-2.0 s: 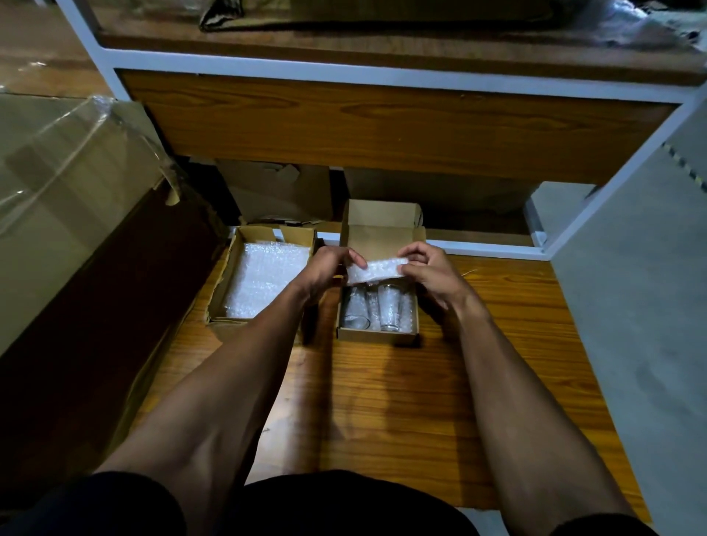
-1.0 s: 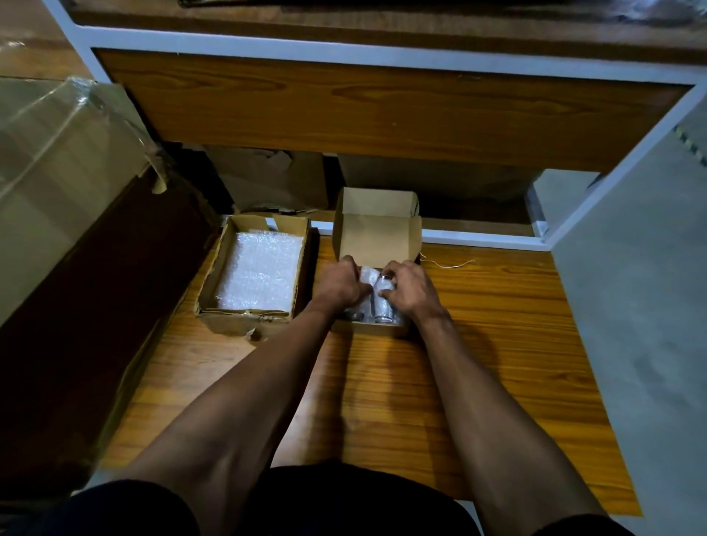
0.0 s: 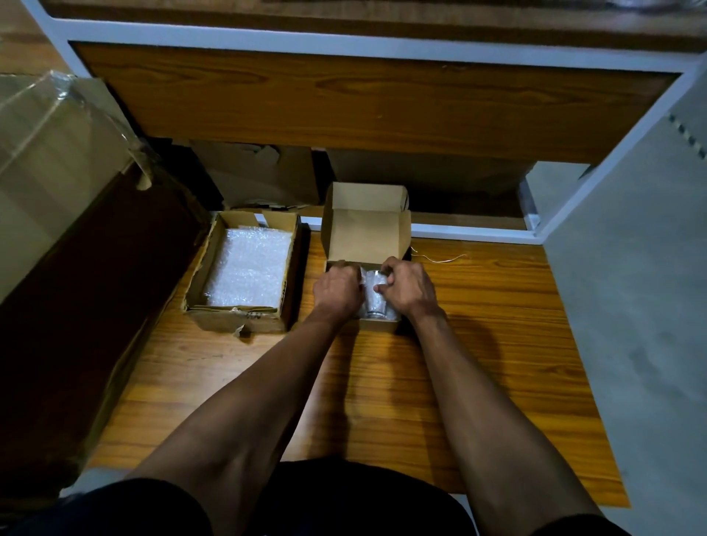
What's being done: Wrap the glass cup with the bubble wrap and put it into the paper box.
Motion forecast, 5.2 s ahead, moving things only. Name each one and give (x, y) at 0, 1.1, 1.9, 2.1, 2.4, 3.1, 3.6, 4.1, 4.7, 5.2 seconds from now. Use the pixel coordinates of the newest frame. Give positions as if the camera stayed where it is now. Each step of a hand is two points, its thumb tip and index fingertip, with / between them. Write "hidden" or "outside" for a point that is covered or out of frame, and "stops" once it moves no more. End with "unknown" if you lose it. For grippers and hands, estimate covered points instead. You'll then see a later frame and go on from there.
bubble wrap sheet: (361, 287) (357, 293) (348, 300) stops
bubble wrap sheet: (250, 266) (250, 266) (250, 266) (249, 262) (248, 262) (258, 231) (307, 241) (328, 265) (336, 272) (336, 266)
left hand: (361, 285)/(353, 276) (362, 308)/(358, 274) (258, 286)/(248, 268) (259, 294)/(251, 272) (251, 282)/(256, 279) (277, 252)/(281, 248) (301, 238)/(297, 238) (318, 251)/(322, 240) (310, 250)/(325, 255) (331, 255)/(328, 232)
right hand: (376, 289)/(385, 270) (373, 291)/(385, 276) (288, 272)/(292, 265) (271, 275)/(278, 261) (272, 274)/(281, 261) (270, 226)/(286, 238) (332, 241)/(326, 235) (358, 251)/(356, 240) (380, 255)/(367, 257) (364, 259)/(363, 244)

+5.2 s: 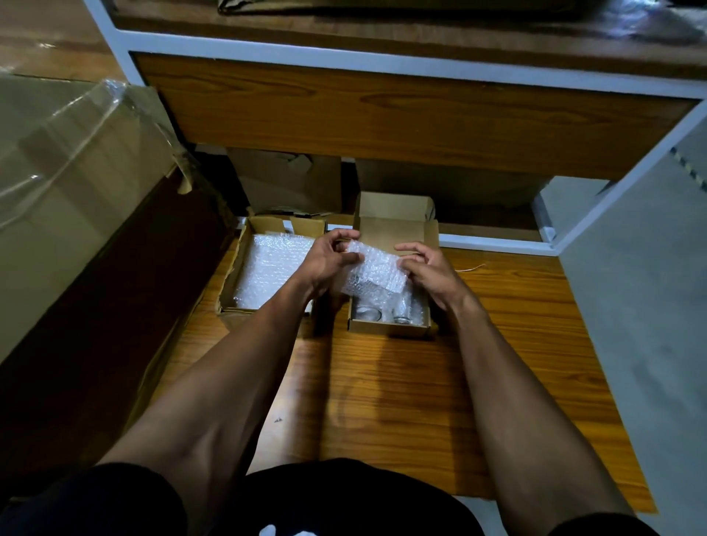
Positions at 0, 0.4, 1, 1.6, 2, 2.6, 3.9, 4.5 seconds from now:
bubble wrap sheet: (376, 271) (380, 271) (382, 267) (381, 275) (380, 273) (382, 270) (399, 266) (409, 278)
left hand: (365, 261)/(361, 239) (371, 263)/(362, 249) (380, 265)/(369, 250) (365, 269)/(376, 264) (360, 258)/(378, 262) (382, 266)/(378, 255) (389, 262)/(383, 247) (408, 278)/(393, 259)
right hand: (397, 265)/(395, 251) (393, 267)/(393, 257) (390, 262)/(392, 251) (404, 269)/(399, 263) (403, 263)/(397, 263) (398, 272)/(398, 257) (415, 270)/(420, 255) (424, 286)/(423, 285)

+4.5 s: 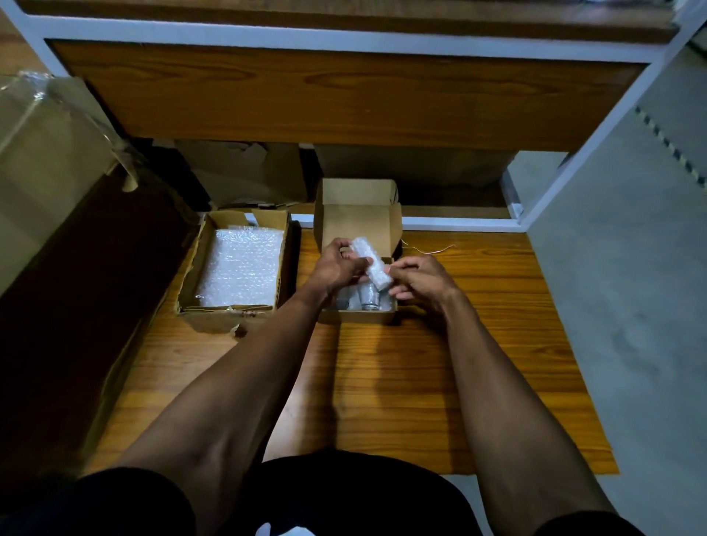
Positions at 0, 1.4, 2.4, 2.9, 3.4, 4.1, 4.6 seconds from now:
bubble wrap sheet: (372, 264) (385, 289) stops
left hand: (370, 264)/(356, 246) (379, 284)/(376, 281) (382, 322)/(387, 290) (381, 320)/(390, 295) (328, 279)/(324, 266) (260, 285)/(250, 266) (248, 261)/(242, 262)
right hand: (387, 272)/(387, 271) (387, 279)/(387, 273) (391, 288)/(386, 282) (394, 299)/(387, 282) (364, 280)/(355, 262) (266, 279)/(277, 265) (267, 259)/(272, 243)

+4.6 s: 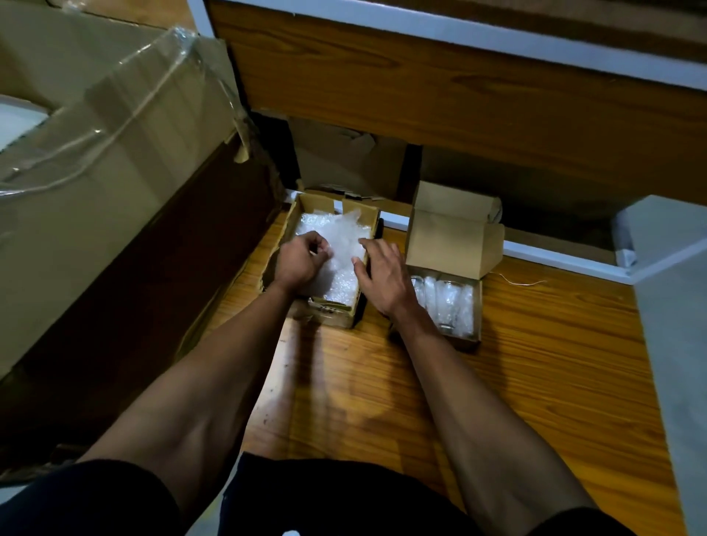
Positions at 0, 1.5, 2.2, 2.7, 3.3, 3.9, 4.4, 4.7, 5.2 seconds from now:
bubble wrap sheet: (334, 252) (417, 257) (436, 283) (443, 289) (446, 276) (446, 282) (451, 275) (456, 273) (454, 279)
left hand: (333, 254)/(327, 254) (395, 257)/(390, 248) (392, 245)/(413, 258) (427, 258)/(431, 245) (433, 266)/(431, 258) (436, 265)/(435, 255) (440, 267)/(434, 261) (440, 270)/(434, 255) (430, 273)/(443, 272)
right hand: (356, 258)/(362, 242) (445, 270)/(457, 247) (489, 268)/(474, 273) (446, 274)/(446, 264) (466, 274)/(467, 261) (462, 275)/(465, 259) (454, 270)/(476, 246) (451, 278)/(466, 260) (463, 279)/(465, 274)

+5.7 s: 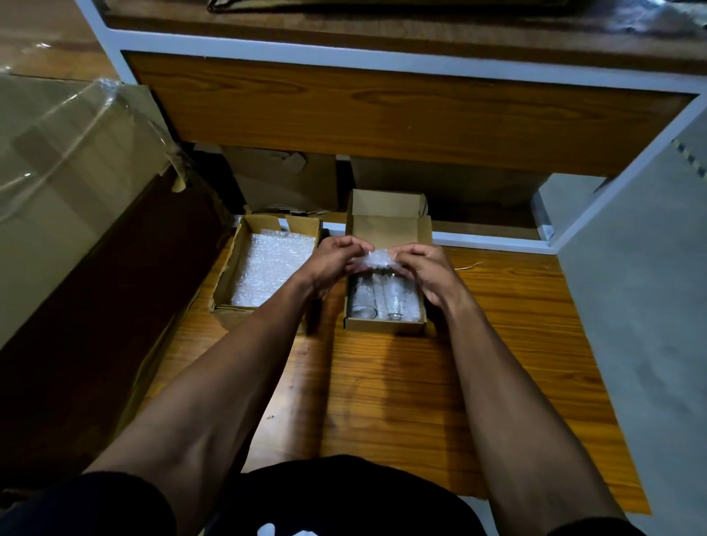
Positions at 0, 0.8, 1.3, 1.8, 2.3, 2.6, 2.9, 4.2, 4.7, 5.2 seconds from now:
bubble wrap sheet: (377, 260) (350, 268) (349, 289) (359, 294) (358, 295) (358, 296) (359, 296) hidden (359, 292) (359, 292)
left hand: (364, 252)/(371, 254) (349, 251)/(343, 248) (351, 278)/(340, 269) (356, 282)/(350, 270) (358, 300)/(352, 286) (357, 311)/(357, 281) (357, 313)/(360, 277) (360, 317)/(354, 263) (356, 307)/(359, 278) (382, 300)/(367, 276)
right hand: (394, 257)/(390, 255) (359, 287)/(372, 278) (372, 297)/(358, 292) (366, 304)/(367, 284) (368, 302)/(371, 283) (368, 302)/(373, 283) (369, 302)/(373, 283) (412, 304)/(414, 281) (413, 307)/(416, 279) (386, 303)/(393, 273)

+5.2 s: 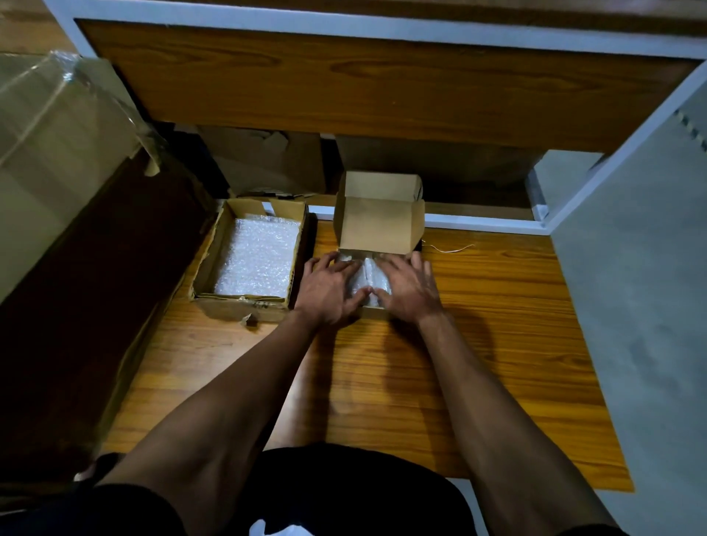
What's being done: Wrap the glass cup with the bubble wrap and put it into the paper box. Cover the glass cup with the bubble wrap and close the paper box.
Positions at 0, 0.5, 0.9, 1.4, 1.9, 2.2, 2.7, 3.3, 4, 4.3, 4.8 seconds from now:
bubble wrap sheet: (257, 257) (257, 257) (257, 257) (257, 257) (257, 257) (257, 257) (257, 257) (273, 259) (268, 257) (264, 255) (262, 258)
left hand: (368, 286)/(355, 261) (365, 288)/(360, 258) (368, 286)/(351, 258) (369, 287)/(349, 259) (364, 288)/(361, 260) (366, 288)/(362, 258) (293, 252)/(288, 234) (256, 244)/(250, 221) (251, 214)/(253, 208) (247, 214)/(247, 213) (243, 226)/(236, 202)
right hand: (374, 289)/(380, 258) (367, 298)/(371, 271) (386, 291)/(402, 264) (374, 295)/(401, 269) (368, 296)/(371, 270) (370, 296)/(375, 271) (328, 264)/(326, 249) (268, 271)/(274, 242) (279, 274)/(282, 251) (270, 273)/(277, 247) (270, 254)/(272, 226)

